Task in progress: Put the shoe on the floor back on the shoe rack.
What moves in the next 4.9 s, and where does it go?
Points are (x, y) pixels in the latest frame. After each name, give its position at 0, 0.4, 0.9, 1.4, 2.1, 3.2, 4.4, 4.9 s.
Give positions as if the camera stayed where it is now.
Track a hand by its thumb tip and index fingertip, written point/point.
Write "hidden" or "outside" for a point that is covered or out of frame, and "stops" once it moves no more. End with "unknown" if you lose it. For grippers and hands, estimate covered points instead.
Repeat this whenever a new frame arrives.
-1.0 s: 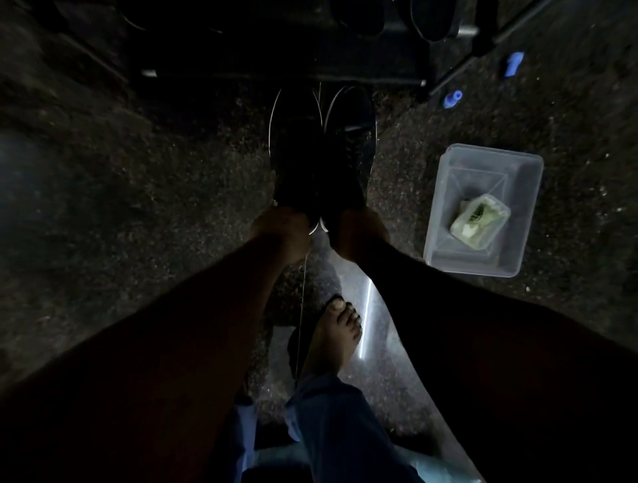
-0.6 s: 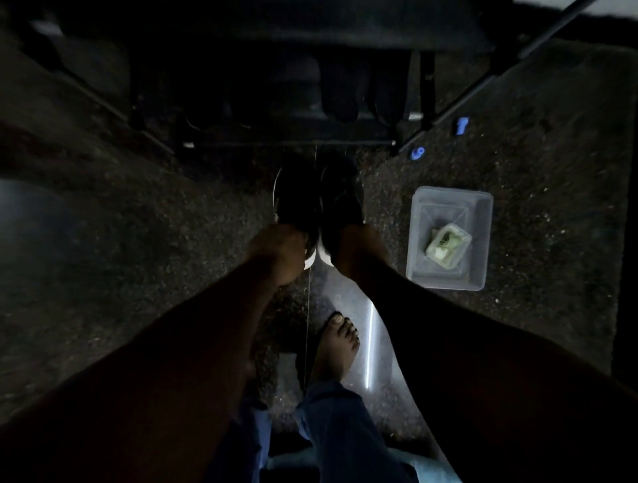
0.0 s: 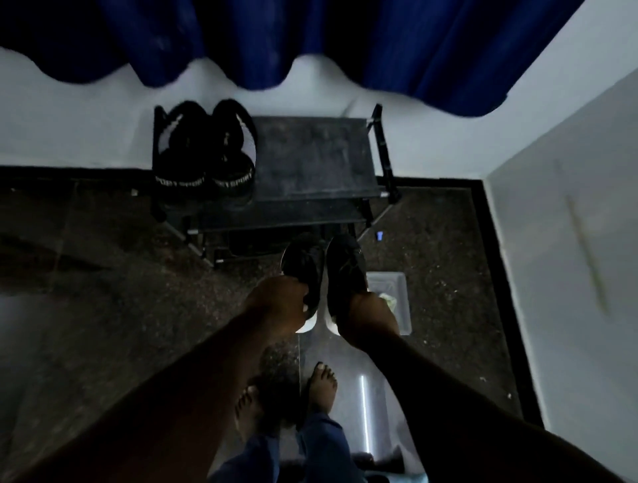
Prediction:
black sneaker with white sole: (302, 274) (318, 210) (307, 143) (301, 136) (299, 139) (310, 151) hidden hidden
black sneaker with white sole: (345, 275) (383, 211) (358, 139) (345, 135) (344, 139) (351, 149) hidden hidden
small blue cap: (356, 253) (356, 253) (356, 253) (356, 253) (356, 253) (356, 253) hidden (360, 266)
small blue cap: (380, 236) (380, 236) (380, 236) (380, 236) (380, 236) (380, 236) hidden (380, 253)
left hand: (308, 303)/(304, 293) (319, 259)/(313, 248) (313, 186)/(311, 178) (300, 186)/(298, 180) (298, 189)/(298, 179) (390, 257)/(392, 250) unknown
right hand: (343, 312)/(351, 303) (373, 260)/(385, 257) (357, 182)/(362, 179) (355, 180)/(356, 175) (351, 185)/(354, 182) (418, 250)/(419, 248) unknown

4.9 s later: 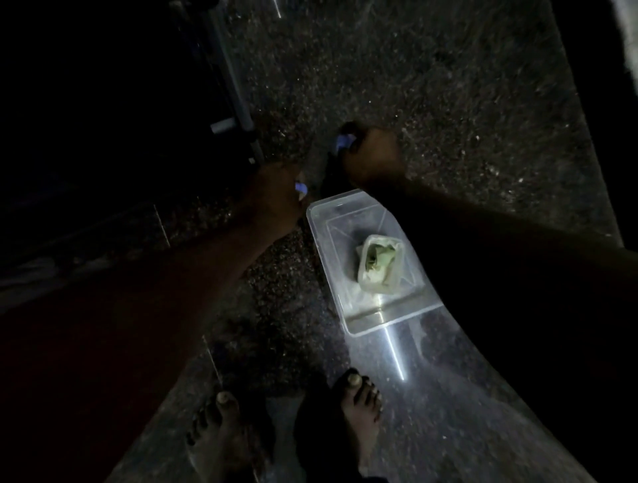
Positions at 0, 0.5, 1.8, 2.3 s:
small blue cap: (301, 189) (340, 236) (323, 220) (298, 149)
small blue cap: (344, 142) (372, 220) (337, 213) (312, 141)
clear plastic tub holding a soap dish: (372, 263) (372, 263) (374, 255) (349, 182)
left hand: (293, 194)/(296, 190) (341, 236)/(328, 222) (333, 271)/(324, 246) (305, 198)/(296, 173)
right hand: (344, 141)/(341, 135) (370, 219)/(377, 216) (417, 254)/(428, 237) (388, 182)/(394, 160)

